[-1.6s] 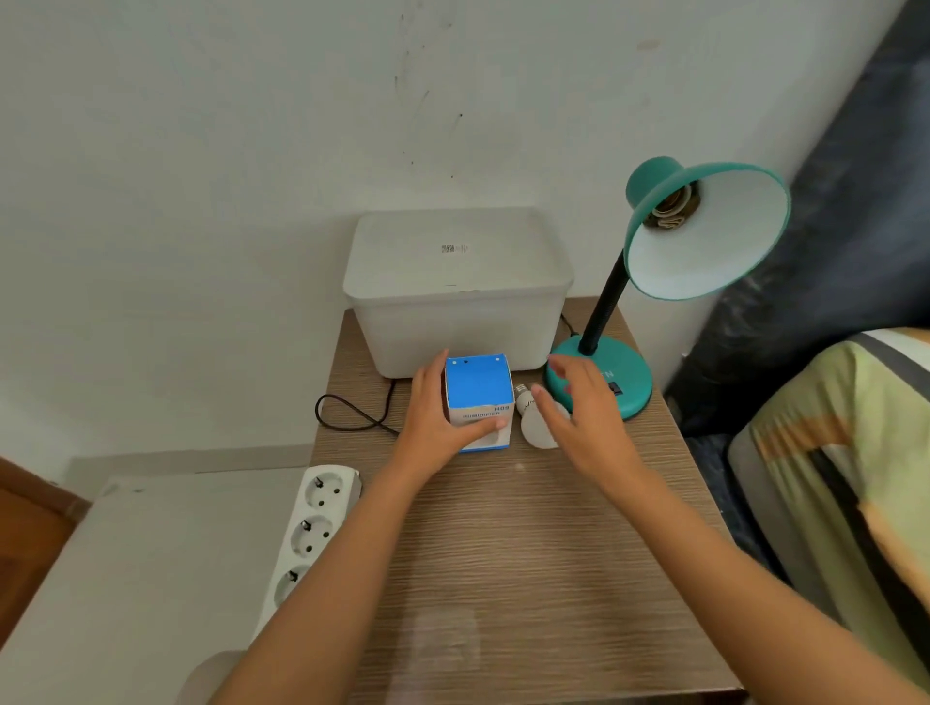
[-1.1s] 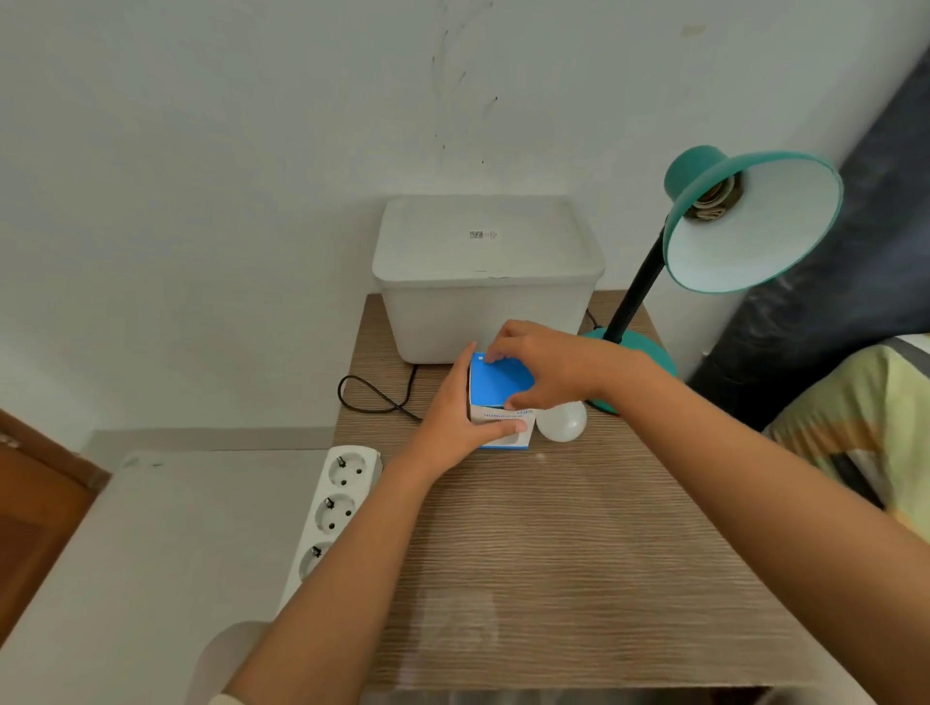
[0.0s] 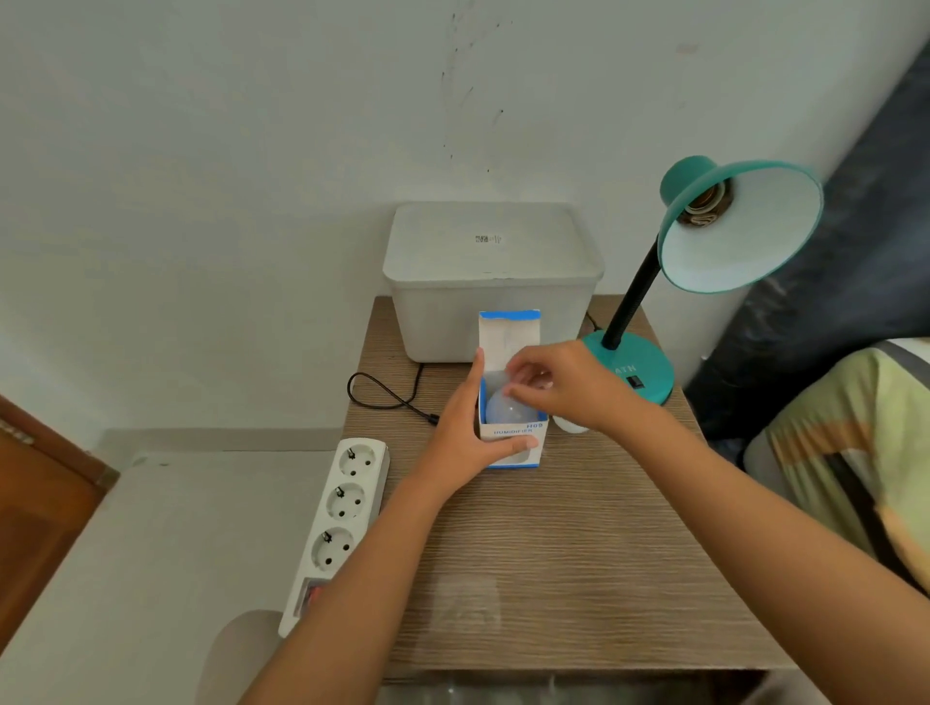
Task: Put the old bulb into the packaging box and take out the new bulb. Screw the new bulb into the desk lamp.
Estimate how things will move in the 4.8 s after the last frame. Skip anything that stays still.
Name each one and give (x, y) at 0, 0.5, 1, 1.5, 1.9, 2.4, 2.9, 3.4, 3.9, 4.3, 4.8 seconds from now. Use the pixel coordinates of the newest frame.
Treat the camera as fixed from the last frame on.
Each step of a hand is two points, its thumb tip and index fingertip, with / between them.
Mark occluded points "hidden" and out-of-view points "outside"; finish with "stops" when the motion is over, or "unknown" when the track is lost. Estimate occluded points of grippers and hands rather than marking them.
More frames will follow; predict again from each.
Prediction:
white light bulb: (510, 407) (518, 394) (541, 401) (591, 364) (574, 365) (585, 380) (586, 375) (567, 379) (564, 384) (572, 383) (753, 298)
blue and white bulb box: (513, 420) (515, 423) (514, 423) (516, 417) (514, 422) (518, 422) (518, 417) (516, 417) (516, 416) (519, 414) (531, 427)
left hand: (537, 439)/(480, 346) (537, 442)/(483, 348) (539, 445)/(480, 348) (538, 443)/(481, 348) (537, 445)/(484, 348) (542, 449)/(490, 357) (533, 451)/(493, 369) (533, 439)/(486, 360) (533, 438)/(484, 356) (536, 438)/(487, 357) (663, 366)/(627, 228)
right hand: (503, 390)/(505, 376) (492, 398)/(491, 372) (516, 406)/(516, 384) (565, 353)/(573, 344) (542, 353)/(550, 346) (552, 375)/(559, 359) (556, 370)/(565, 353) (545, 381)/(564, 348) (543, 381)/(562, 356) (550, 378)/(568, 359) (719, 271)/(736, 254)

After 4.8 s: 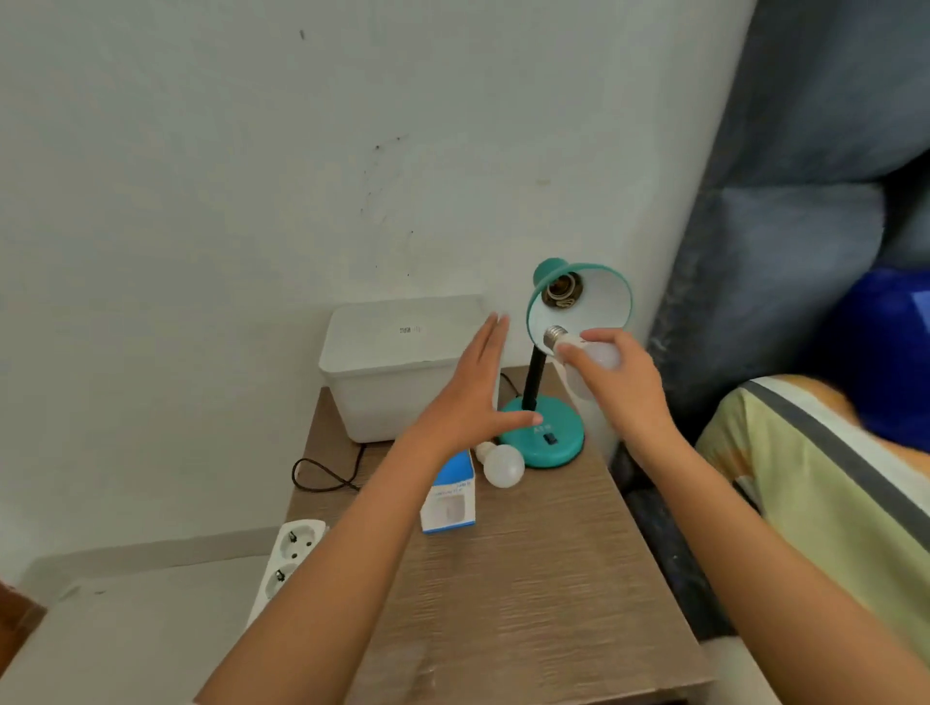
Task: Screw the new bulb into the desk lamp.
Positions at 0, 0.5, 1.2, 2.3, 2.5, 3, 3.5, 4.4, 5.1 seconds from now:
white light bulb: (590, 360) (580, 305) (577, 307) (575, 305) stops
left hand: (540, 420)/(498, 317) (568, 356)/(562, 261) (559, 363)/(561, 268) stops
right hand: (559, 344)/(576, 330) (565, 292)/(585, 278) (558, 294)/(576, 299) (573, 286)/(570, 305) (569, 290)/(573, 308) (546, 311)/(590, 284) (546, 300)/(584, 287) (556, 299)/(583, 298) (550, 300)/(586, 284)

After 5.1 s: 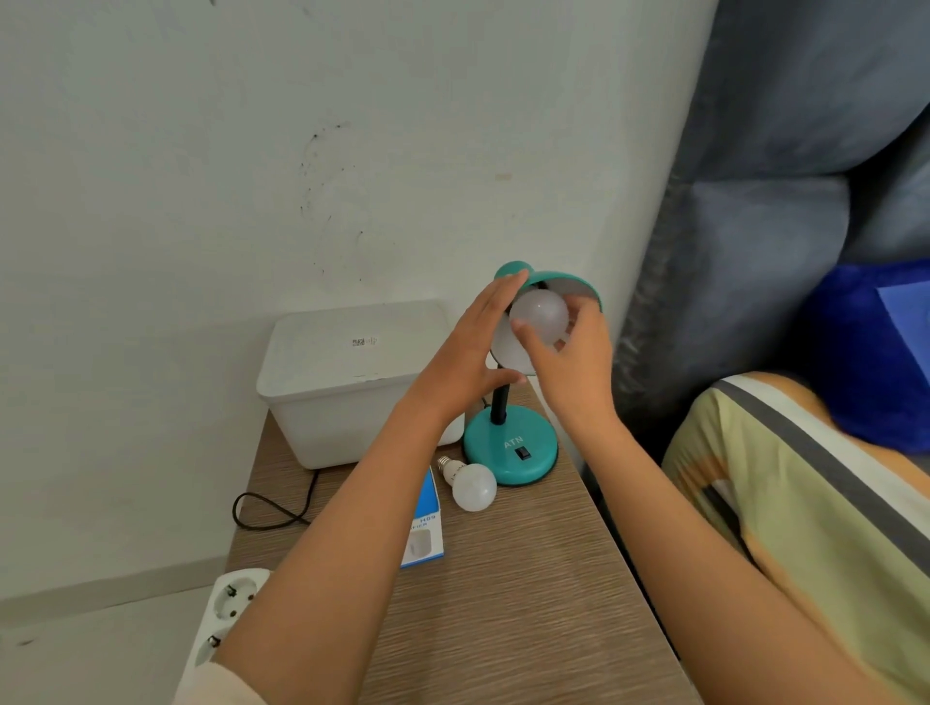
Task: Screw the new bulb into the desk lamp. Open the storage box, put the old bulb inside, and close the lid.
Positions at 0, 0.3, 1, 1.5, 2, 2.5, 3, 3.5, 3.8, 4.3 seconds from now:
white storage box lid: (359, 345) (359, 345) (359, 345) (359, 345) (359, 345) (363, 340) (363, 338) (350, 331) (330, 352) (389, 564)
left hand: (526, 380)/(519, 275) (525, 381)/(516, 277) (528, 376)/(520, 269) (475, 414)/(457, 344) (307, 384)/(279, 365) (308, 385)/(283, 355) (314, 376)/(289, 343) (298, 384)/(268, 338) (270, 426)/(228, 360) outside/(242, 619)
right hand: (516, 314)/(555, 293) (510, 320)/(549, 298) (539, 309)/(549, 320) (506, 402)/(516, 403) (403, 376)/(450, 336) (407, 361)/(455, 328) (391, 361)/(452, 321) (386, 363)/(445, 302) (383, 399)/(431, 327) outside/(512, 562)

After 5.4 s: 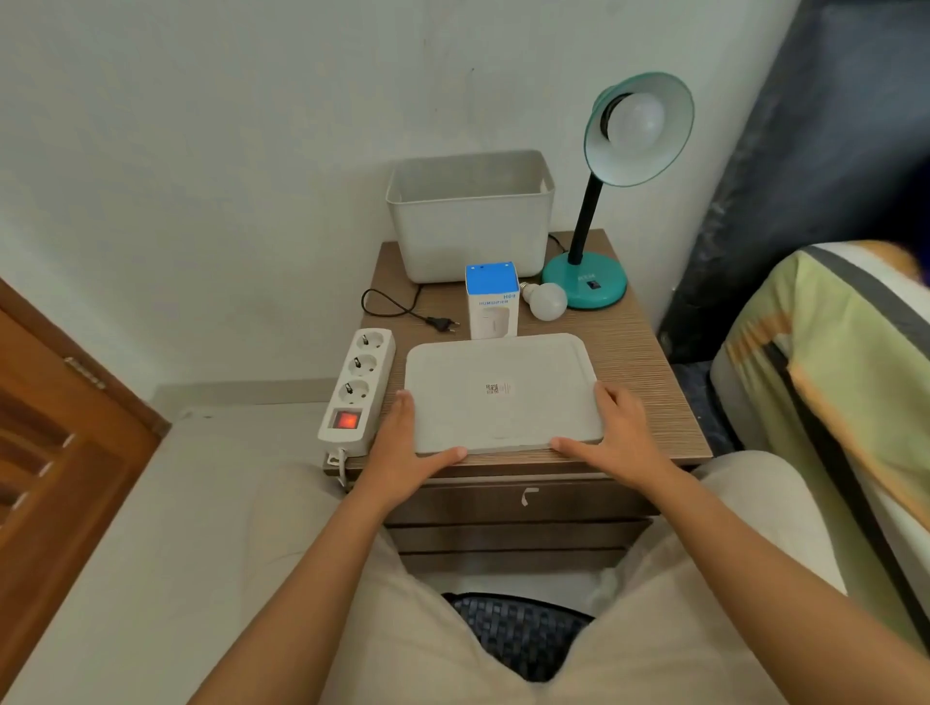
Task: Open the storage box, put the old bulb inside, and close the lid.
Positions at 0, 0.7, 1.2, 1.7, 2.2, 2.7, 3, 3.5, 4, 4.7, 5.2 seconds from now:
white light bulb: (545, 299) (545, 299) (535, 293) (514, 183) (478, 185) (485, 179) (485, 176) (490, 177) (490, 177) (490, 177) hidden
white storage box lid: (501, 392) (504, 401) (504, 401) (504, 401) (504, 401) (504, 401) (504, 401) (504, 401) (500, 393) (505, 362) (463, 213)
left hand: (468, 448)/(407, 385) (438, 261)/(383, 219) (448, 200)/(395, 175) (449, 195)/(394, 176) (447, 195)/(398, 180) (446, 193)/(397, 179) (443, 192)/(394, 174) (426, 253)/(404, 243) (448, 401)/(400, 375) (446, 376)/(405, 349) (410, 221)/(374, 207)
right hand: (550, 437)/(591, 380) (537, 304)/(558, 269) (523, 297)/(534, 272) (496, 190)/(506, 158) (465, 190)/(473, 177) (486, 187)/(488, 167) (487, 176)/(491, 156) (520, 227)/(532, 206) (564, 395)/(586, 372) (580, 364)/(614, 331) (530, 213)/(554, 194)

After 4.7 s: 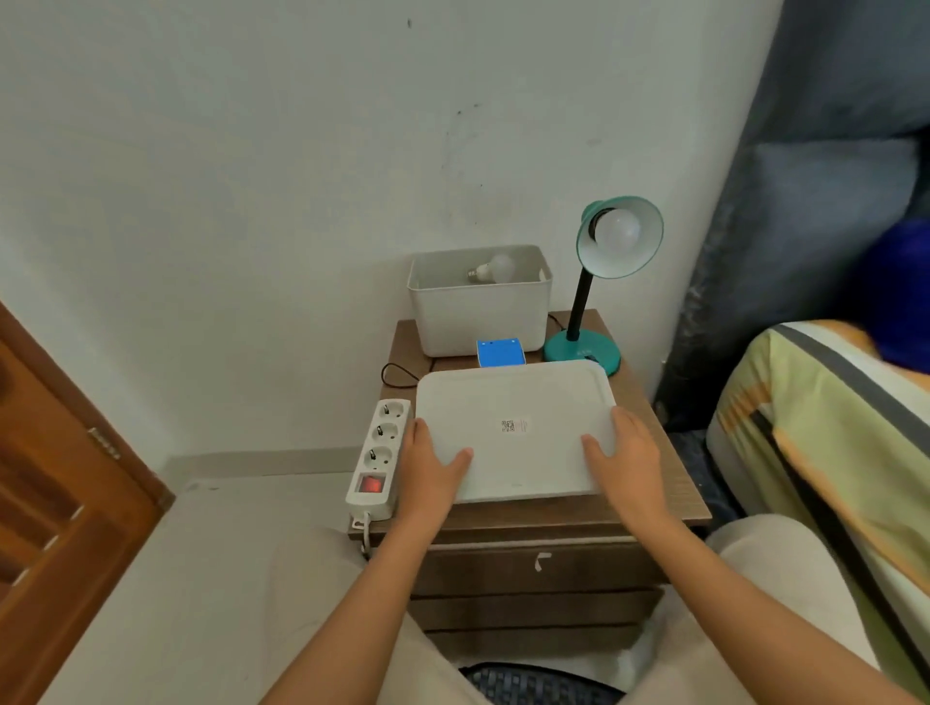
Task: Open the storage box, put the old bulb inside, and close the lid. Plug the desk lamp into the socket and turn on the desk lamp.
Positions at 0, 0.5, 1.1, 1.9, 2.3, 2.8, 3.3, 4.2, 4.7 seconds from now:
white storage box lid: (516, 429) (476, 300) (481, 274) (478, 264) stops
black lamp plug: (455, 395) (455, 395) (455, 395) (455, 395) (455, 395) (455, 395) (455, 395) (445, 394) (432, 394)
left hand: (465, 442)/(427, 417) (432, 307)/(402, 295) (444, 272)/(413, 260) (440, 265)/(408, 253) (442, 268)/(411, 258) (441, 267)/(411, 258) (438, 274)/(417, 274) (412, 423)/(386, 407) (408, 422)/(379, 402)
right hand: (585, 430)/(612, 401) (534, 301)/(554, 285) (530, 264)/(545, 258) (528, 258)/(540, 259) (527, 264)/(535, 268) (526, 261)/(541, 252) (529, 268)/(538, 275) (439, 391)/(440, 383) (424, 390)/(424, 383)

